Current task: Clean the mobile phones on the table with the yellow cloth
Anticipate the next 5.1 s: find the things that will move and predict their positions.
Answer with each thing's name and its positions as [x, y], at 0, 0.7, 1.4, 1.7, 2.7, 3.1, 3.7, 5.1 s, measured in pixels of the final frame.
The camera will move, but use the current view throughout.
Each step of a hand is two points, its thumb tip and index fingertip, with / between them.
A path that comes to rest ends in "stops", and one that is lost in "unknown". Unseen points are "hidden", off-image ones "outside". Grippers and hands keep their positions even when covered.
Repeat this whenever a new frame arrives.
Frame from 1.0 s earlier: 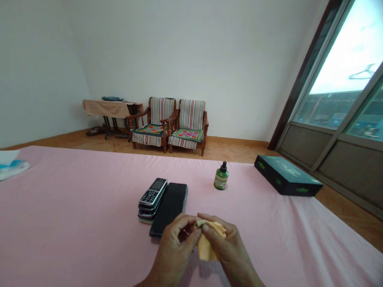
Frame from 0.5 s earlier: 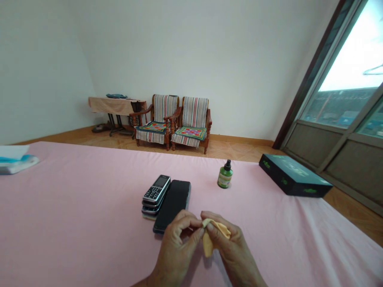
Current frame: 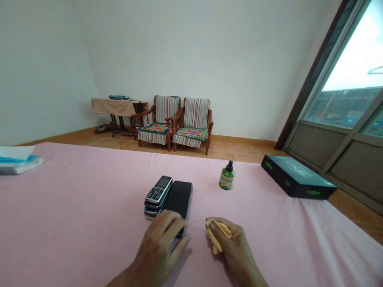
yellow cloth: [217, 234] [216, 235] [224, 227] [236, 218] [221, 230] [217, 237] [211, 213] [221, 214]
blue-backed smartphone: [179, 203] [178, 204] [188, 223] [205, 243] [216, 247] [213, 246] [217, 253] [219, 248]
left hand: [186, 234]/[191, 227] [176, 234]/[183, 222] [185, 248]/[198, 234] [206, 272]/[217, 271] [211, 284]/[215, 270] outside/[216, 274] outside/[215, 275] outside/[214, 275]
right hand: [210, 221]/[204, 225] [208, 221]/[203, 229] [217, 215]/[212, 220] [230, 206]/[227, 208] [213, 226]/[211, 230] [218, 238]/[212, 241] [215, 213]/[208, 217] [225, 215]/[217, 218]

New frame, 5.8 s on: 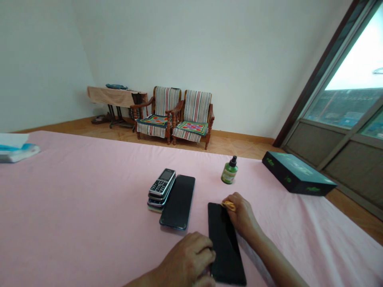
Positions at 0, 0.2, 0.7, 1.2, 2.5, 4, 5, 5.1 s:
yellow cloth: [229, 205] [232, 208] [239, 224] [240, 228] [206, 203] [233, 214] [218, 208] [214, 202]
left hand: outside/[216, 264] outside/[216, 263] outside/[217, 262] outside/[218, 262] outside/[214, 265] outside/[219, 263] [212, 272]/[212, 267] [211, 273]/[210, 266]
right hand: [229, 205]/[224, 208] [229, 206]/[226, 211] [233, 227]/[235, 230] [236, 235]/[236, 235] [208, 202]/[202, 207] [227, 211]/[232, 221] [215, 208]/[213, 214] [212, 202]/[209, 207]

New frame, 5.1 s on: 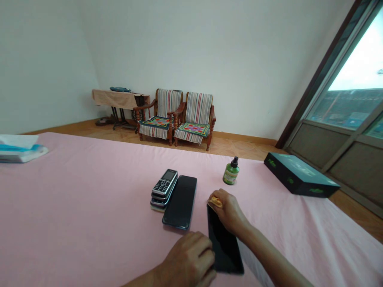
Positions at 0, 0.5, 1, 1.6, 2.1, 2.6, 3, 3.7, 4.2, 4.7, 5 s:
yellow cloth: [215, 202] [215, 220] [220, 247] [225, 267] [240, 278] [238, 278] [239, 262] [220, 218] [214, 201] [220, 241] [223, 240]
blue-backed smartphone: [223, 236] [220, 239] [221, 224] [222, 226] [222, 231] [222, 231] [221, 231] [223, 238] [223, 235] [221, 225] [220, 226]
left hand: [213, 271]/[212, 265] [214, 271]/[212, 266] [206, 272]/[216, 246] [212, 275]/[219, 243] [216, 282]/[219, 243] [217, 285]/[218, 243] [217, 282]/[219, 243] [216, 280]/[217, 258] [217, 281]/[217, 257] [214, 284]/[212, 259] [214, 281]/[214, 251]
right hand: [213, 202]/[211, 207] [217, 220]/[209, 225] [221, 249]/[214, 255] [220, 269]/[216, 276] [233, 280]/outside [232, 281]/[226, 286] [230, 261]/[231, 268] [221, 218]/[216, 222] [217, 202]/[209, 203] [217, 240]/[212, 248] [223, 238]/[216, 243]

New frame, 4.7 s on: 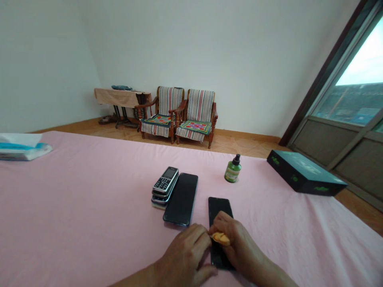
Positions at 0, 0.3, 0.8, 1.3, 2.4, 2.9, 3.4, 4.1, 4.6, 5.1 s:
yellow cloth: [221, 238] [224, 238] [225, 199] [234, 263] [244, 246] [236, 233] [237, 262] [214, 202] [224, 247] [250, 273]
blue-backed smartphone: [222, 223] [221, 223] [225, 231] [222, 225] [224, 230] [222, 229] [222, 227] [224, 234] [220, 221] [223, 229]
left hand: [215, 281]/[213, 257] [215, 278]/[215, 248] [217, 275]/[221, 248] [217, 276]/[220, 253] [216, 275]/[220, 247] [218, 275]/[221, 249] [216, 275]/[219, 247] [215, 276]/[219, 248] [214, 275]/[218, 235] [215, 275]/[218, 246]
right hand: [218, 238]/[213, 245] [224, 236]/[216, 240] [225, 200]/[219, 203] [227, 260]/[221, 265] [236, 242]/[230, 248] [229, 230]/[225, 238] [229, 257]/[225, 262] [213, 201]/[208, 205] [219, 245]/[213, 250] [240, 269]/[233, 267]

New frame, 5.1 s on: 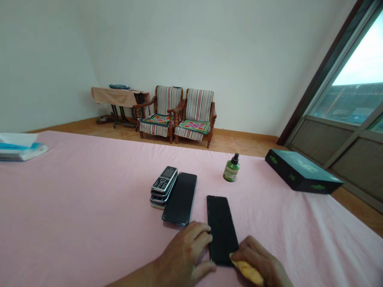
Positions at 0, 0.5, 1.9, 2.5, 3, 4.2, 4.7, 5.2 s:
yellow cloth: [249, 271] [249, 238] [235, 198] [223, 234] [232, 192] [215, 237] [254, 203] [245, 209]
blue-backed smartphone: [221, 228] [223, 227] [217, 220] [214, 214] [212, 214] [228, 215] [222, 223] [218, 222]
left hand: [214, 273]/[217, 245] [211, 270]/[222, 245] [207, 251]/[217, 232] [203, 245]/[212, 233] [199, 241]/[208, 227] [200, 238]/[205, 223] [200, 238]/[210, 230] [199, 238]/[207, 228]
right hand: [239, 267]/[232, 265] [233, 233]/[233, 239] [228, 195]/[223, 192] [217, 228]/[208, 221] [226, 189]/[223, 193] [222, 238]/[208, 221] [244, 197]/[243, 197] [239, 203]/[242, 217]

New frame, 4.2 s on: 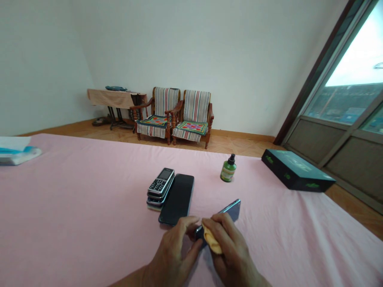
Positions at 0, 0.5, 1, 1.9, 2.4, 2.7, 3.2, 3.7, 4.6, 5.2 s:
yellow cloth: [211, 238] [250, 203] [242, 209] [232, 218] [244, 204] [239, 210] [244, 209] [233, 215] [204, 250] [236, 226]
blue-backed smartphone: [224, 216] [218, 224] [214, 223] [215, 222] [216, 221] [211, 219] [210, 208] [210, 206] [213, 205] [237, 184]
left hand: [197, 240]/[202, 224] [197, 240]/[206, 231] [195, 240]/[203, 229] [196, 239]/[206, 231] [195, 240]/[206, 231] [193, 233]/[200, 221] [190, 223]/[190, 211] [194, 227]/[193, 214] [194, 222]/[189, 211] [197, 231]/[197, 209]
right hand: [219, 238]/[204, 222] [241, 198]/[240, 198] [236, 203]/[238, 217] [228, 215]/[220, 205] [236, 198]/[235, 202] [232, 204]/[238, 217] [236, 199]/[236, 202] [225, 204]/[225, 211] [192, 234]/[192, 246] [226, 213]/[232, 231]

